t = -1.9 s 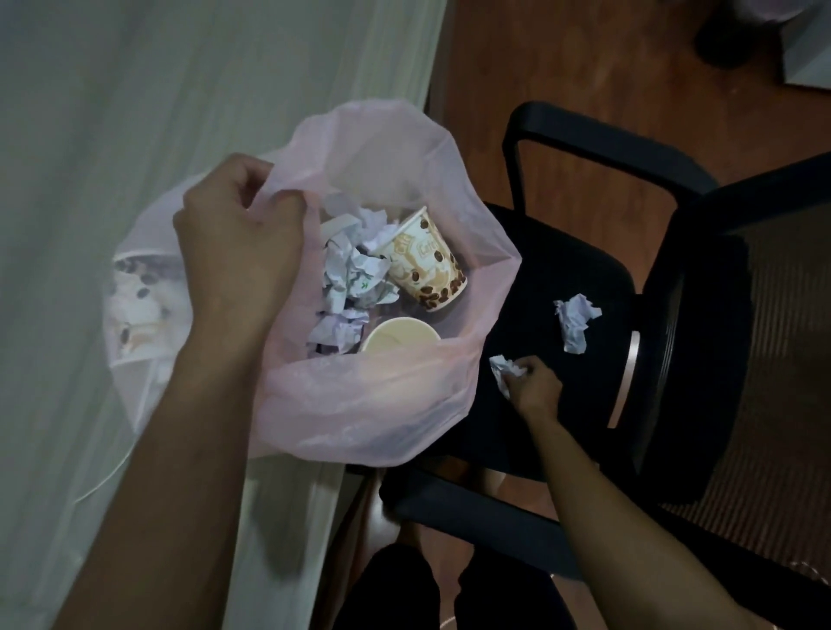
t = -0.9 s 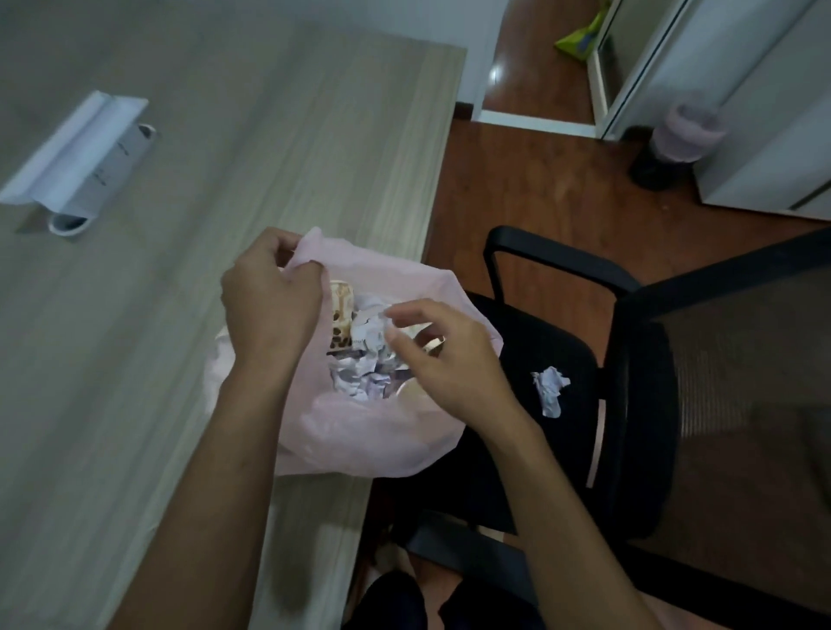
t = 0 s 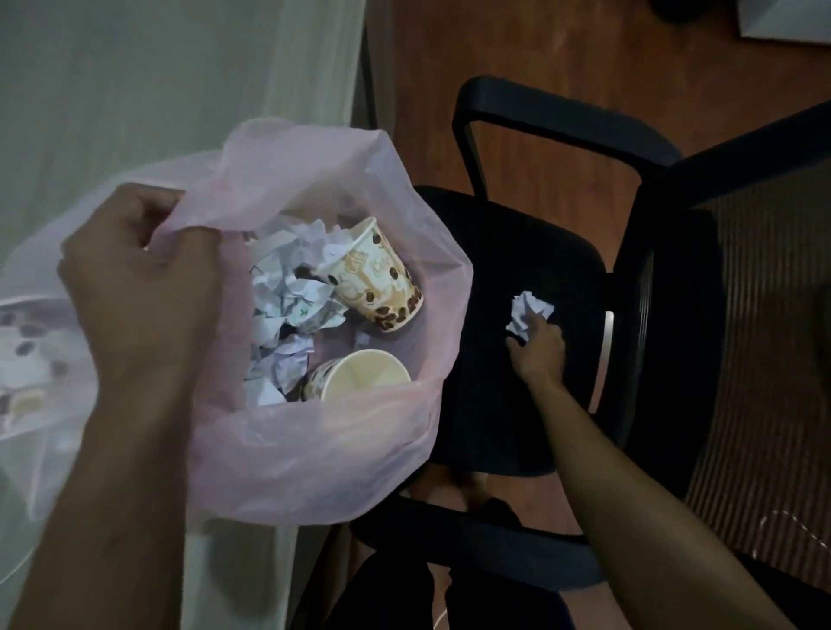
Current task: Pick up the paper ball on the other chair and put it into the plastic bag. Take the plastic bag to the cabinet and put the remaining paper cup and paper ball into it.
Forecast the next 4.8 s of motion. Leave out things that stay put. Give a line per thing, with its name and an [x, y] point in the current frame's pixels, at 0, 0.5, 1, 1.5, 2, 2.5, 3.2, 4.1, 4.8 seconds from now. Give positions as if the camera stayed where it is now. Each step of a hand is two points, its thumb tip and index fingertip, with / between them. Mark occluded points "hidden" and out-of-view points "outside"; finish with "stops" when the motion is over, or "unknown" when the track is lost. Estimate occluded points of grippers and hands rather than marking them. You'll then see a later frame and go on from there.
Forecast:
pink plastic bag: [305, 325] [290, 321] [295, 322] [285, 330] [223, 327] outside outside outside outside
crumpled paper ball: [527, 313] [498, 312] [471, 357] [533, 247] [114, 317] hidden hidden hidden hidden
black office chair: [604, 344] [604, 344] [604, 344] [604, 344] [604, 344] [604, 344] [604, 344] [604, 344] [773, 387]
left hand: [184, 193]/[189, 190] [184, 210]/[198, 207] [183, 209]/[196, 210] outside/[0, 172] outside unknown
right hand: [508, 341]/[521, 317] [480, 331]/[529, 302] [462, 355]/[475, 364] [525, 256]/[532, 265] [311, 256]/[389, 130] unknown

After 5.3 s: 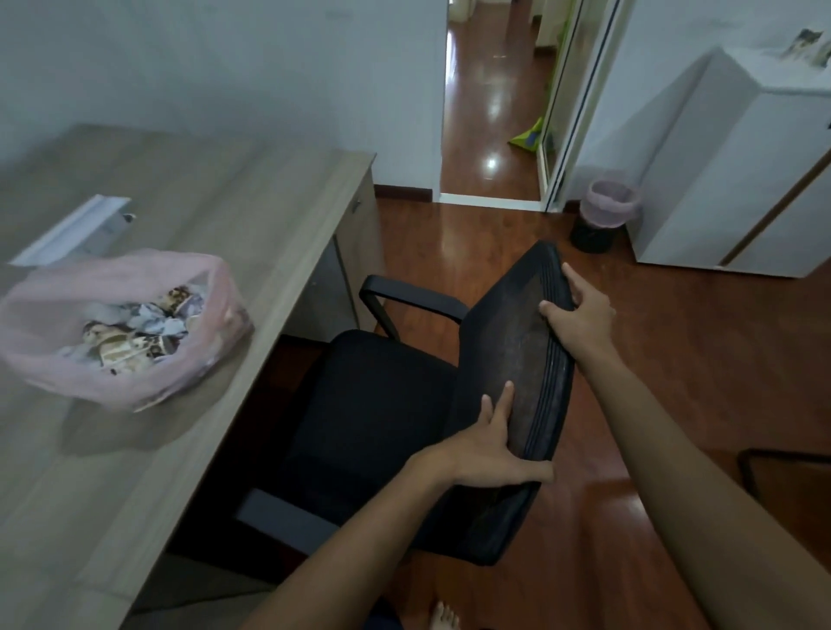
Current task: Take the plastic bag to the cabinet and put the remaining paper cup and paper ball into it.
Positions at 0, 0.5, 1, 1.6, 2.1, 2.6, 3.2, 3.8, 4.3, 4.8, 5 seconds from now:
pink plastic bag: [126, 329] [126, 329] [126, 329] [126, 329] [146, 323] [137, 315] [97, 80] outside outside outside outside
black office chair: [435, 409] [363, 381] [298, 338] [280, 342] [221, 312] [221, 312] hidden hidden hidden hidden hidden
left hand: [560, 480]/[511, 382] [446, 422]/[416, 353] [345, 374]/[331, 326] [313, 352]/[301, 321] [57, 298]/[4, 284] outside outside outside outside outside outside
right hand: [541, 305]/[563, 264] [446, 277]/[467, 242] [365, 243]/[384, 215] [330, 249]/[339, 229] [185, 293]/[227, 294] [199, 251]/[213, 261] outside outside outside outside outside

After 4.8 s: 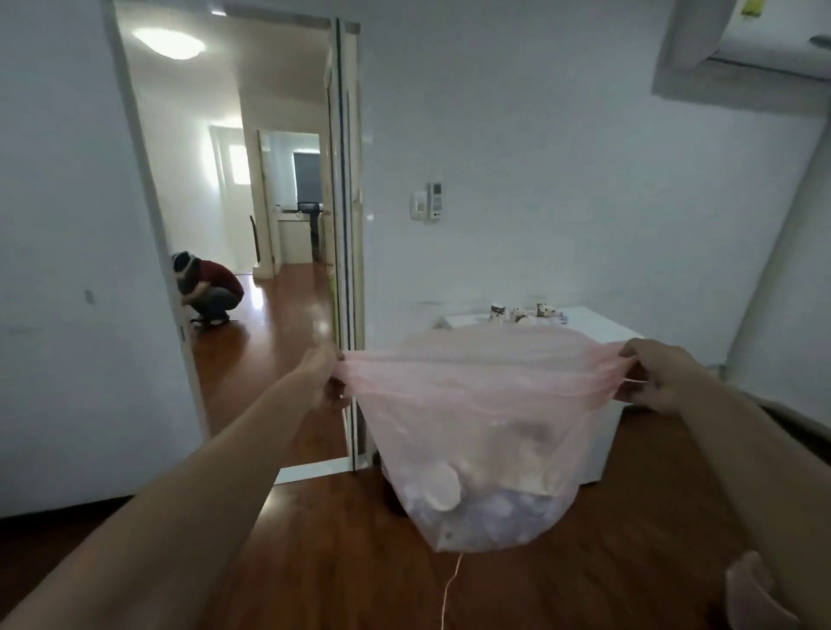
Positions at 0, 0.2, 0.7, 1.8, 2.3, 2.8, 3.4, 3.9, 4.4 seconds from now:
pink plastic bag: [483, 435] [512, 375] [532, 307] [522, 285] [509, 304] [510, 299] [507, 299] [506, 289] [509, 292]
patterned paper cup: [497, 313] [497, 313] [497, 313] [497, 313] [497, 313] [496, 308] [510, 287] [489, 310] [485, 306]
left hand: [339, 359]/[348, 363] [397, 334]/[403, 338] [449, 291]/[454, 291] [501, 286]/[491, 279] [457, 310]/[448, 316] [474, 283]/[471, 287] [467, 282]/[468, 285] [471, 278]/[468, 282] [470, 279]/[475, 286]
right hand: [622, 361]/[621, 355] [622, 342]/[620, 336] [593, 288]/[590, 290] [542, 290]/[546, 294] [528, 286]/[527, 289] [505, 308]/[496, 303] [521, 279]/[507, 271] [510, 283]/[509, 283] [520, 305]/[529, 309]

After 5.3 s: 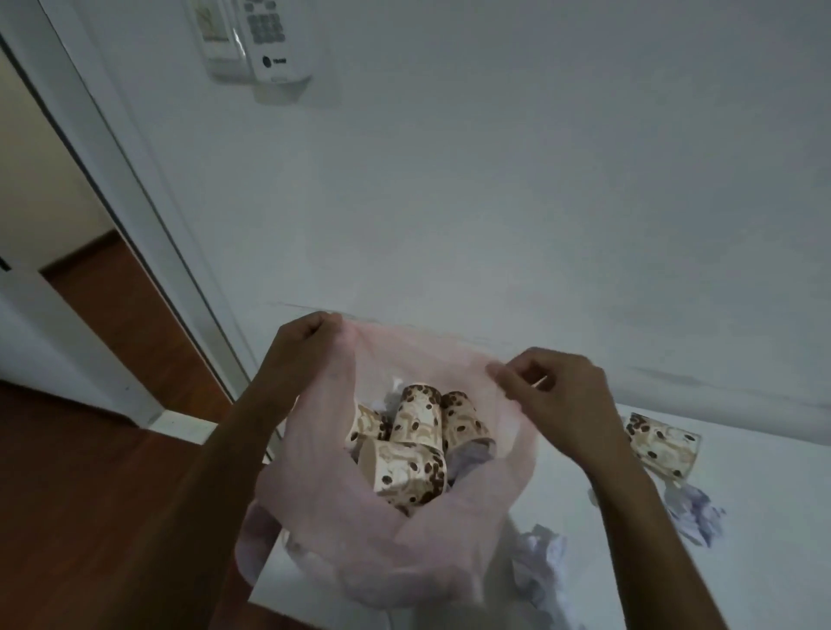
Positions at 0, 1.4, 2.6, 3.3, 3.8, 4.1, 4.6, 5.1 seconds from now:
pink plastic bag: [396, 465] [418, 462] [429, 470] [417, 463] [470, 476] [507, 480] [513, 483] [484, 469]
patterned paper cup: [403, 472] [407, 454] [421, 468] [415, 463] [473, 481] [511, 484] [511, 480] [474, 489]
crumpled paper ball: hidden [454, 476] [501, 479] [503, 487] [505, 493] [521, 510] stops
crumpled paper ball: [540, 565] [540, 565] [600, 515] [432, 387] [476, 392] [505, 396] [509, 397] [492, 386]
crumpled paper ball: [635, 528] [635, 528] [635, 528] [635, 528] [651, 521] [659, 518] [715, 497] [511, 442]
left hand: [339, 319]/[344, 343] [410, 305]/[423, 328] [417, 330]/[427, 352] [406, 316]/[414, 339] [485, 330]/[484, 356] [486, 322]/[497, 339] [481, 333]/[492, 354] [453, 310]/[459, 326]
right hand: [490, 365]/[501, 385] [431, 426]/[443, 379] [584, 531]/[584, 518] [425, 402]/[446, 413] [583, 407]/[588, 404] [643, 531]/[631, 494] [686, 476]/[685, 480] [466, 454]/[473, 399]

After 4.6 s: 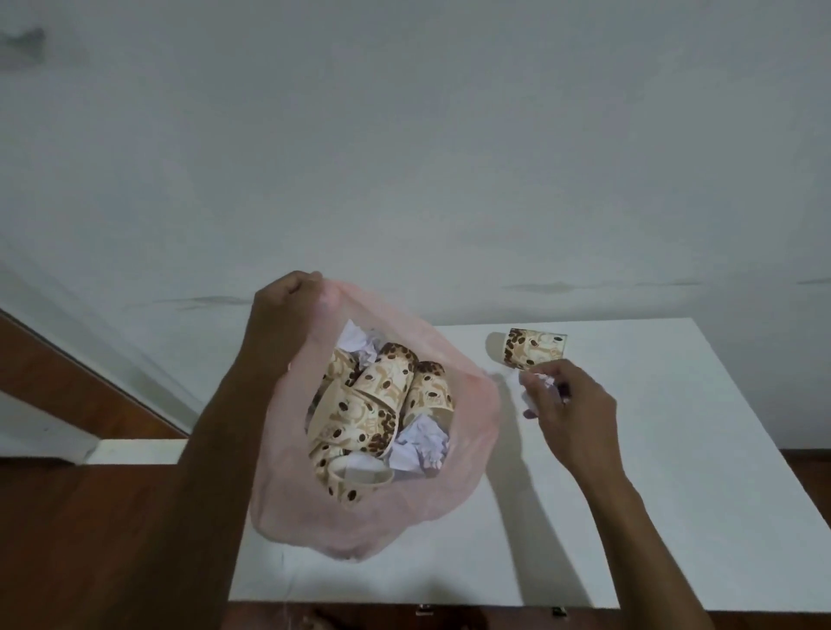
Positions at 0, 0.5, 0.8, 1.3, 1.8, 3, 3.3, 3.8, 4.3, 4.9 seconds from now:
pink plastic bag: [370, 422] [345, 417] [352, 418] [402, 417] [404, 411] [395, 410] [382, 413] [385, 415] [365, 409] [380, 402]
patterned paper cup: [353, 421] [325, 439] [355, 417] [382, 412] [391, 410] [379, 406] [374, 410] [379, 411] [365, 409] [370, 410]
patterned paper cup: [535, 348] [535, 348] [535, 348] [535, 348] [535, 348] [530, 350] [536, 356] [505, 339] [402, 463] [425, 439]
crumpled paper ball: [421, 444] [418, 443] [416, 442] [436, 446] [444, 448] [442, 448] [441, 449] [438, 451] hidden hidden
crumpled paper ball: [357, 343] [343, 336] [350, 337] [397, 332] [405, 330] hidden hidden hidden hidden hidden
crumpled paper ball: [538, 387] [337, 385] [319, 394] hidden hidden hidden hidden hidden hidden hidden
crumpled paper ball: [566, 403] [566, 403] [566, 403] [564, 399] [561, 381] [387, 345] [376, 349] [376, 349] [366, 351] [357, 348]
left hand: [312, 286]/[327, 305] [281, 269]/[294, 285] [302, 271]/[311, 291] [372, 264]/[385, 280] [379, 253]/[393, 267] [367, 257]/[365, 286] [349, 258]/[351, 286] [347, 251]/[355, 272] [325, 253]/[333, 269] [313, 253]/[319, 264]
right hand: [527, 375]/[527, 379] [302, 408]/[310, 353] [400, 346]/[390, 326] [551, 414]/[567, 390] [549, 379]/[550, 371] [535, 376]/[549, 330] [539, 382]/[547, 343] [514, 331]/[543, 297] [377, 464]/[378, 399] [498, 409]/[491, 421]

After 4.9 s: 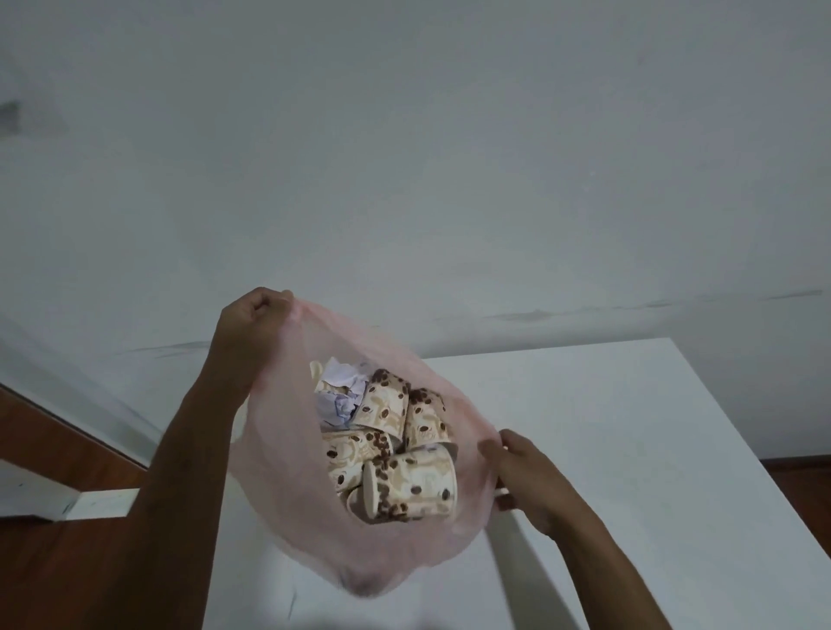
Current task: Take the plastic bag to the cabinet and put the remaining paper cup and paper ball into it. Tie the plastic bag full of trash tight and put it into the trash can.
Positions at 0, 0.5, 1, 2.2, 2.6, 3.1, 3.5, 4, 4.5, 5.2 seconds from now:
pink plastic bag: [364, 448] [362, 401] [377, 334] [372, 342] [377, 325] [386, 361] [408, 376] [420, 383] [416, 392] [427, 437]
patterned paper cup: [410, 485] [430, 448] hidden hidden hidden hidden hidden hidden hidden hidden
left hand: [290, 301]/[297, 311] [191, 317]/[211, 283] [182, 267]/[171, 283] [183, 270]/[164, 272] [177, 257]/[161, 264] [203, 286]/[195, 288] [210, 269]/[230, 263] [294, 282]/[322, 273] [304, 274]/[303, 315] [424, 389]/[404, 355]
right hand: [484, 446]/[478, 459] [522, 270]/[510, 245] [540, 160]/[551, 189] [546, 150]/[552, 183] [566, 148]/[572, 180] [556, 192]/[564, 213] [575, 215]/[553, 236] [511, 274]/[494, 262] [499, 263]/[509, 297] [438, 368]/[438, 378]

